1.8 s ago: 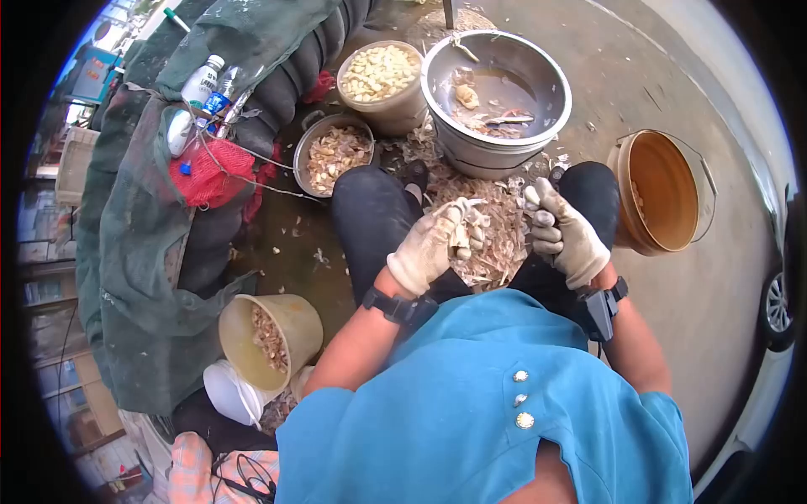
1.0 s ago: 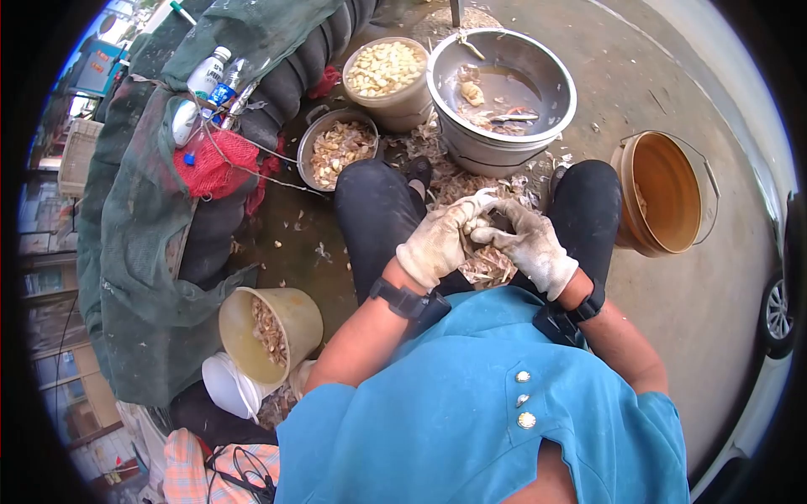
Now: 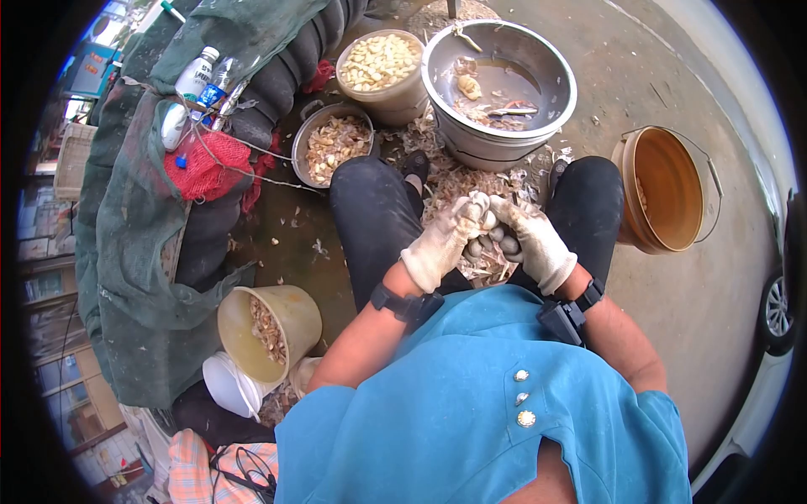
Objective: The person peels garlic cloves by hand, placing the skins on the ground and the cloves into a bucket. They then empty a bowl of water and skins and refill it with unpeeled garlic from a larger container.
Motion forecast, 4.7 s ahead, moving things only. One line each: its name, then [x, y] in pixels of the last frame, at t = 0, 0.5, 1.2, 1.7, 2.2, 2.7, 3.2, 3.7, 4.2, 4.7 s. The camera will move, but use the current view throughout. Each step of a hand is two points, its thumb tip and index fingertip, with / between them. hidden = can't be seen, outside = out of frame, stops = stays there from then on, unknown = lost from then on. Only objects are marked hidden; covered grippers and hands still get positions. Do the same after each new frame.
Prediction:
small peeling knife: hidden hidden hidden hidden hidden [497, 204] [487, 217] [482, 238] [485, 215] [494, 210]
garlic clove: [483, 205] [486, 207] [480, 196] [479, 200] [484, 202] [471, 207] [471, 217] [471, 239] [474, 223] [475, 218]
left hand: [477, 202]/[495, 218] [494, 221]/[492, 210] [466, 192]/[482, 196] [471, 205]/[479, 197] [472, 206]/[481, 189] [462, 207]/[474, 197] [468, 220]/[478, 210] [470, 243]/[473, 242] [467, 227]/[481, 204] [471, 224]/[480, 206]
right hand: [499, 202]/[491, 221] [496, 197]/[491, 218] [497, 193]/[483, 210] [508, 188]/[496, 198] [493, 202]/[486, 208] [487, 220]/[496, 212] [506, 232]/[489, 214] [496, 256]/[485, 248] [486, 223]/[479, 222] [484, 225]/[485, 212]

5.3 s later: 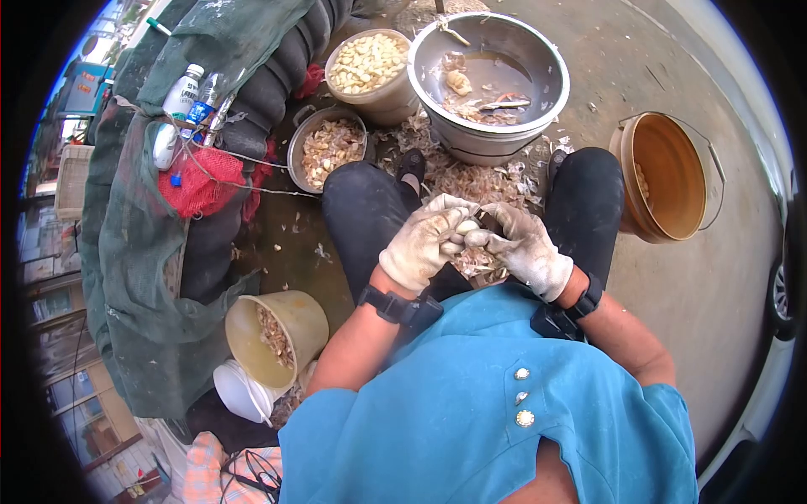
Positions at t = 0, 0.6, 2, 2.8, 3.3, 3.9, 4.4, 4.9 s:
small peeling knife: [485, 218] [490, 203] [556, 196] [529, 214] [641, 167] [507, 193] hidden hidden
garlic clove: [467, 227] [473, 214] [528, 216] [507, 233] hidden hidden hidden hidden
garlic clove: hidden hidden hidden hidden [487, 212] [484, 189] [440, 196] [410, 188]
left hand: [458, 213]/[469, 209] [462, 205]/[473, 204] [517, 230]/[514, 216] [504, 242]/[497, 241] [473, 192]/[494, 203] [482, 206]/[479, 175] [436, 222]/[445, 181] [400, 196]/[418, 177]
right hand: [474, 238]/[476, 219] [478, 216]/[478, 218] [541, 195]/[535, 215] [516, 230]/[517, 228] [623, 166]/[622, 161] [483, 210]/[493, 207] [433, 217]/[442, 208] [400, 211]/[407, 206]

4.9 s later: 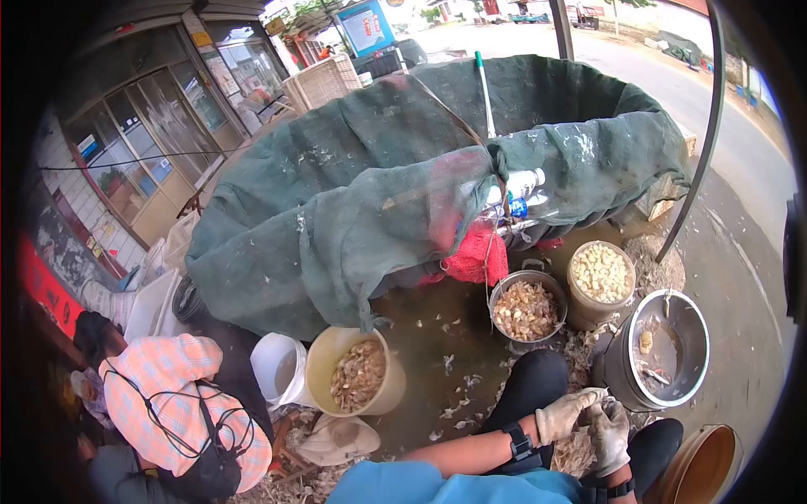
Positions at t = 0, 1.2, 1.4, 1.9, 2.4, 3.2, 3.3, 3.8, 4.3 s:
garlic clove: [601, 399] [618, 413] [623, 420] [620, 428] [615, 422] [611, 433] [614, 433] [602, 429] hidden
left hand: [590, 399]/[603, 394] [608, 415]/[618, 409] [609, 420]/[618, 415] [608, 418]/[618, 415] [609, 418]/[616, 413] [610, 437]/[618, 430] [612, 432]/[614, 428] [604, 414]/[607, 416] [551, 300]/[547, 287]
right hand: [592, 409]/[594, 409] [646, 424]/[634, 419] [643, 427]/[631, 420] [637, 425]/[623, 428] [619, 427]/[612, 434] [613, 439]/[606, 434] [615, 435]/[607, 436] [606, 432]/[601, 433] [636, 428]/[632, 428]

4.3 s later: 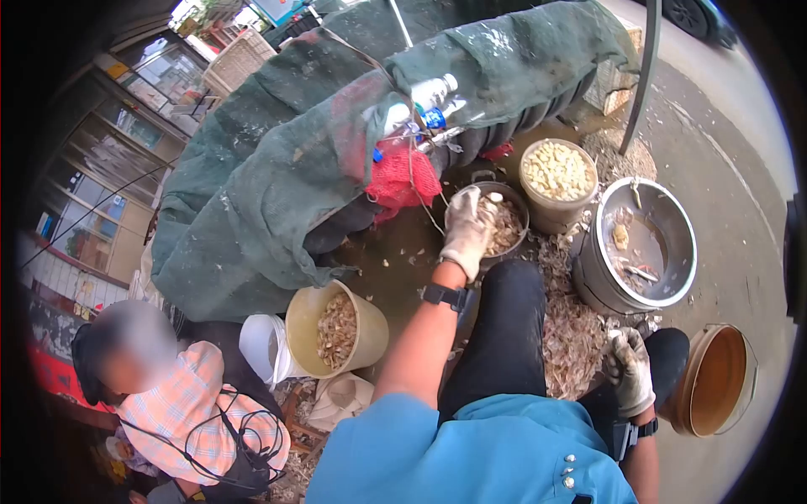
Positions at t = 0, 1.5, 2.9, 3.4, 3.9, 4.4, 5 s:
small peeling knife: hidden [620, 340] [589, 356] [588, 349] [591, 353] [588, 354] [571, 366]
garlic clove: hidden [588, 335] [583, 354] [582, 344] [584, 352] [581, 355] [570, 356]
left hand: [489, 206]/[482, 193] [583, 333]/[591, 331] [581, 344]/[585, 350] [576, 329]/[587, 336] [582, 344]/[585, 347] [580, 346]/[584, 350] [580, 341]/[587, 341]
right hand: [621, 338]/[617, 338] [610, 340]/[601, 350] [591, 364]/[584, 354] [591, 360]/[579, 357] [592, 361]/[590, 352] [590, 363]/[584, 359] [568, 379]/[566, 370]

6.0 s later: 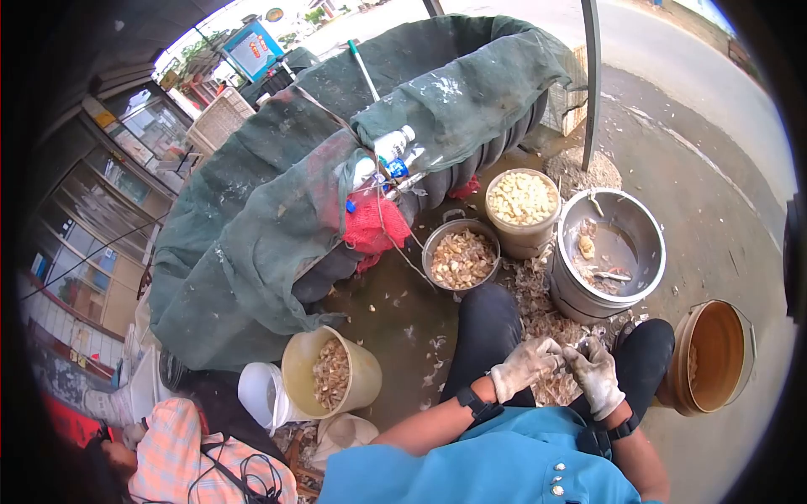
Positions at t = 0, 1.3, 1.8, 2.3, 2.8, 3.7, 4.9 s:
small peeling knife: hidden [583, 347] [603, 342] [622, 338] [639, 334] [575, 360] [578, 359]
garlic clove: [562, 352] [566, 352] [580, 348] hidden hidden hidden hidden
plump garlic clove: hidden hidden hidden [556, 344] [569, 347] [566, 354] [571, 355]
left hand: [556, 362]/[560, 357] [565, 353]/[566, 355] [554, 347]/[555, 350] [559, 336]/[569, 333] [570, 349]/[579, 337] [565, 354]/[573, 351] [567, 355]/[578, 352]
right hand: [568, 354]/[572, 356] [571, 346]/[567, 356] [592, 339]/[579, 345] [685, 328]/[676, 324] [642, 345]/[635, 339] [574, 369]/[571, 358] [576, 366]/[563, 363]

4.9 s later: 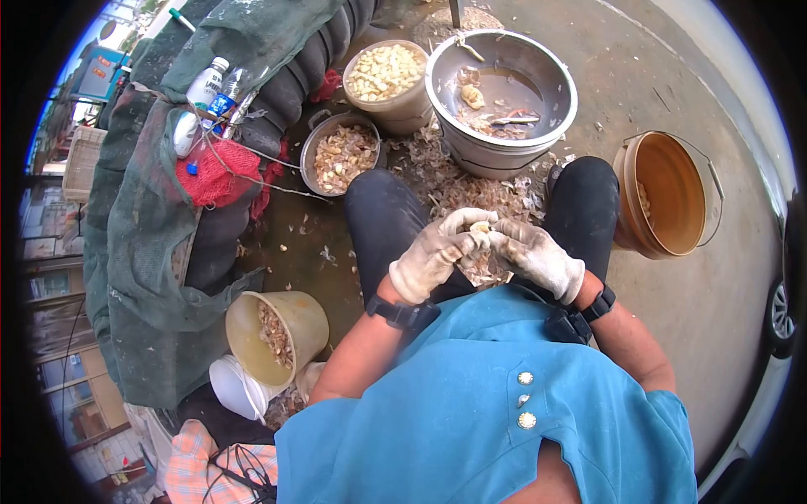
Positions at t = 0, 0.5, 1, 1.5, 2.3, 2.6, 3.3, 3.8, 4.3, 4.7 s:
small peeling knife: [493, 231] [490, 236] [493, 224] [487, 230] [486, 230] [485, 245] hidden hidden [695, 185] [584, 111]
plump garlic clove: [480, 228] [466, 218] [470, 220] [472, 230] [473, 229] [473, 235] [486, 225] [509, 207] [668, 178] hidden
left hand: [470, 232]/[491, 221] [459, 219]/[478, 206] [465, 225]/[478, 202] [462, 239]/[483, 216] [463, 228]/[481, 218] [462, 228]/[478, 217] [486, 233]/[490, 194] [471, 217]/[481, 209] [475, 221]/[483, 209] [471, 199]/[474, 195]
right hand: [492, 241]/[477, 239] [491, 245]/[490, 252] [494, 237]/[493, 227] [490, 241]/[475, 236] [489, 238]/[483, 228] [489, 255]/[479, 244] [494, 213]/[495, 229] [520, 191]/[516, 210] [679, 165]/[677, 179] [569, 110]/[576, 122]

